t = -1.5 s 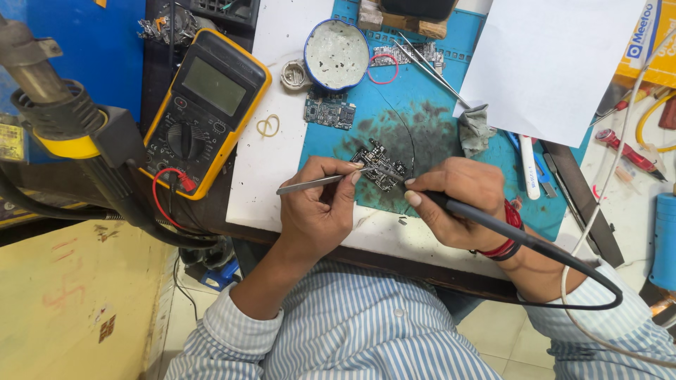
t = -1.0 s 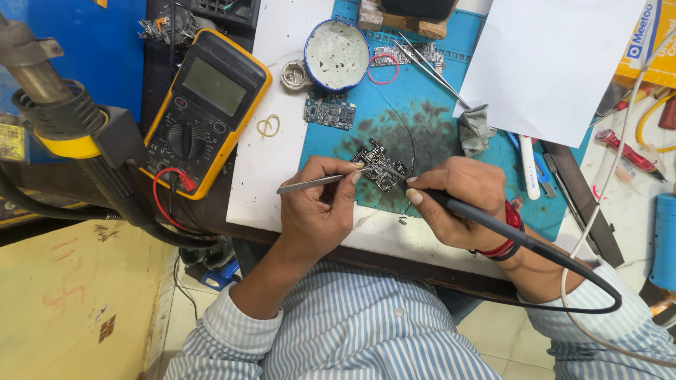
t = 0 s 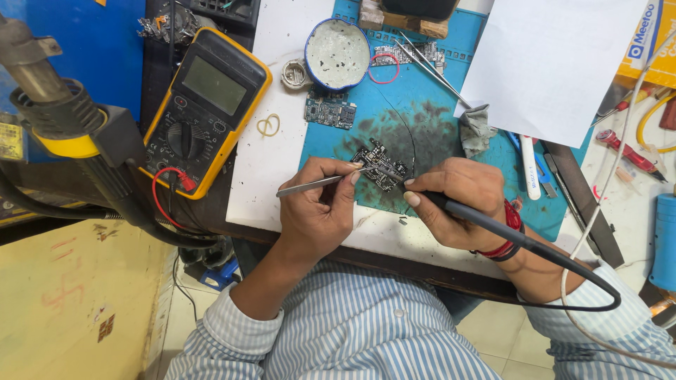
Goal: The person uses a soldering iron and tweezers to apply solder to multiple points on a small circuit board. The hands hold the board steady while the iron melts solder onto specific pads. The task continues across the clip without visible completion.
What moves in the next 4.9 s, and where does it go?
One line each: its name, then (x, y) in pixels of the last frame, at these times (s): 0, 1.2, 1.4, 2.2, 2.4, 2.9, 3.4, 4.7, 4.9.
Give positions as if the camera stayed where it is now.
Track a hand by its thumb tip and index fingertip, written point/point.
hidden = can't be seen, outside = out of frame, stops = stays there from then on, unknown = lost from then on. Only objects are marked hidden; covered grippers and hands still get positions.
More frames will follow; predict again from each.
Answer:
black soldering iron: (463, 210) (448, 206) (447, 211) (437, 200) (435, 196) (434, 201) (434, 209) (428, 224) (429, 226)
flat grey metal tweezers: (319, 184) (310, 175) (309, 179) (300, 168) (298, 165) (297, 171) (298, 176) (291, 186) (291, 188)
small black circuit board: (379, 166) (369, 158) (368, 162) (359, 151) (357, 148) (357, 154) (357, 159) (353, 171) (354, 174)
left hand: (354, 173)/(350, 167) (346, 168)/(342, 164) (344, 171)/(340, 169) (337, 161)/(333, 157) (336, 156)/(330, 155) (335, 163)/(330, 161) (336, 168)/(331, 166) (325, 175)/(322, 173) (325, 178)/(322, 176)
right hand: (408, 193)/(415, 184) (399, 187)/(408, 181) (397, 189)/(406, 183) (389, 180)/(395, 173) (388, 177)/(395, 170) (386, 181)/(393, 175) (386, 189)/(392, 183) (382, 205)/(387, 198) (383, 206)/(388, 202)

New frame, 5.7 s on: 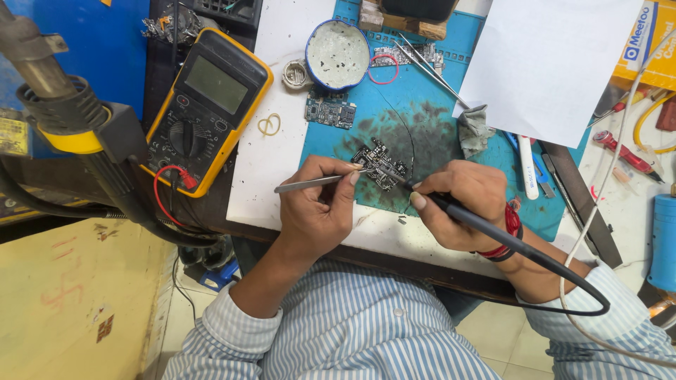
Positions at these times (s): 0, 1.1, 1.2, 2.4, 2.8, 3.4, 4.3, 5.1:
black soldering iron: (463, 215) (453, 207) (451, 206) (443, 215) (443, 224) (442, 235) (385, 205) (427, 192)
flat grey metal tweezers: (317, 183) (312, 174) (311, 174) (306, 180) (307, 189) (306, 198) (280, 183) (309, 184)
small black circuit board: (379, 165) (372, 156) (370, 156) (365, 164) (365, 173) (364, 183) (328, 171) (375, 165)
left hand: (354, 173)/(350, 169) (350, 165)/(344, 162) (348, 165)/(342, 161) (341, 172)/(338, 170) (343, 181)/(339, 179) (341, 190)/(338, 188) (313, 175)/(308, 173) (348, 172)/(344, 166)
right hand: (415, 192)/(423, 190) (407, 187)/(415, 182) (404, 187)/(412, 182) (398, 192)/(405, 188) (401, 201)/(408, 197) (400, 211)/(407, 210) (358, 190)/(359, 167) (413, 179)/(405, 152)

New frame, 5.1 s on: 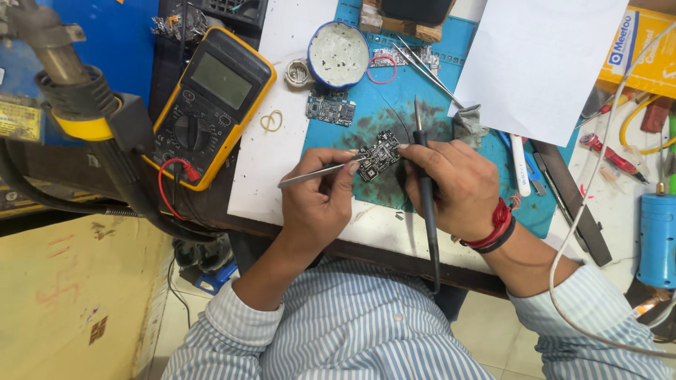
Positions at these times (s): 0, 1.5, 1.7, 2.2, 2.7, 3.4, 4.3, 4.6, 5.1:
black soldering iron: (425, 179) (418, 175) (455, 153) (462, 178) (456, 177) (455, 174) stops
flat grey metal tweezers: (319, 173) (303, 129) (352, 74) (350, 71) (353, 68) stops
small black circuit board: (378, 155) (385, 145) (386, 142) (384, 132) (383, 127) stops
left hand: (354, 162)/(350, 157) (348, 130)/(340, 125) (377, 93)/(369, 86) (371, 106)/(365, 97) (373, 107)/(369, 94) stops
right hand: (411, 169)/(405, 143) (402, 174)/(399, 132) (427, 159)/(446, 114) (426, 165)/(432, 156) (413, 165)/(421, 158) (414, 161)/(420, 155) stops

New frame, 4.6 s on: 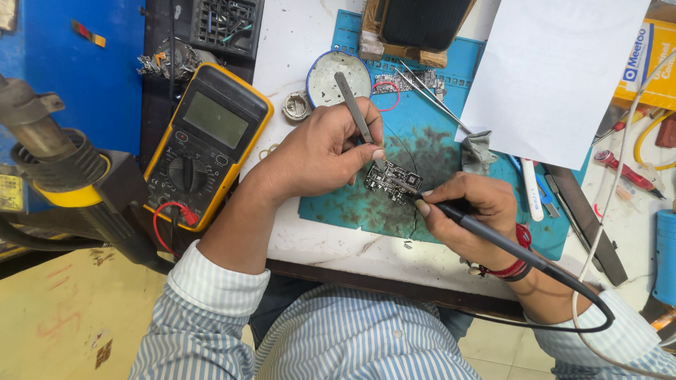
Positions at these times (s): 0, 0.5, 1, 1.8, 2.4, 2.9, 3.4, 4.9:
left hand: (380, 153)/(374, 142) (380, 153)/(374, 142) (380, 152)/(374, 141) (382, 143)/(376, 134) (379, 141)/(371, 134) (381, 141)/(373, 132) (381, 141)/(373, 131) (385, 141)/(378, 129)
right hand: (422, 207)/(430, 200) (422, 206)/(430, 200) (421, 205)/(430, 198) (423, 199)/(433, 192) (422, 198)/(430, 191) (423, 197)/(431, 190) (422, 196)/(430, 189) (429, 195)/(439, 190)

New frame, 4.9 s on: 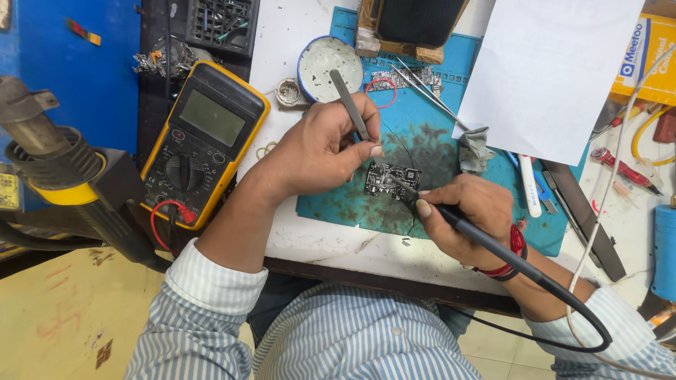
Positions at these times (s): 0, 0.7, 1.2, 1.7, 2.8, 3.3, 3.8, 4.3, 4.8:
black soldering iron: (463, 226) (460, 225) (463, 226) (460, 225) (462, 225) (459, 226) (459, 226) (467, 221) (452, 213)
right hand: (422, 202)/(431, 197) (419, 202)/(428, 196) (422, 202)/(431, 197) (421, 203)/(429, 196) (423, 203)/(431, 196) (420, 208)/(429, 202) (418, 207)/(428, 201) (428, 204)/(437, 197) (416, 206)/(419, 180)

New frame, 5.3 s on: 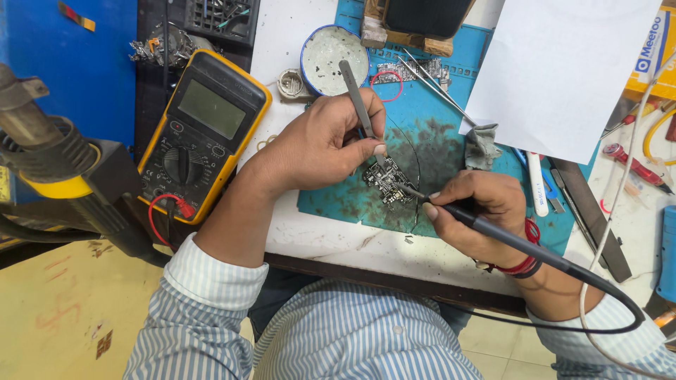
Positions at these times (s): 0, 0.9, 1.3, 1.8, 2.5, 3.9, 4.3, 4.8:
black soldering iron: (475, 223) (470, 223) (471, 221) (469, 219) (469, 222) (461, 230) stops
right hand: (431, 208)/(442, 202) (426, 210)/(433, 202) (426, 208)/(433, 200) (426, 206)/(433, 198) (426, 207)/(434, 199) (415, 209)/(426, 199) stops

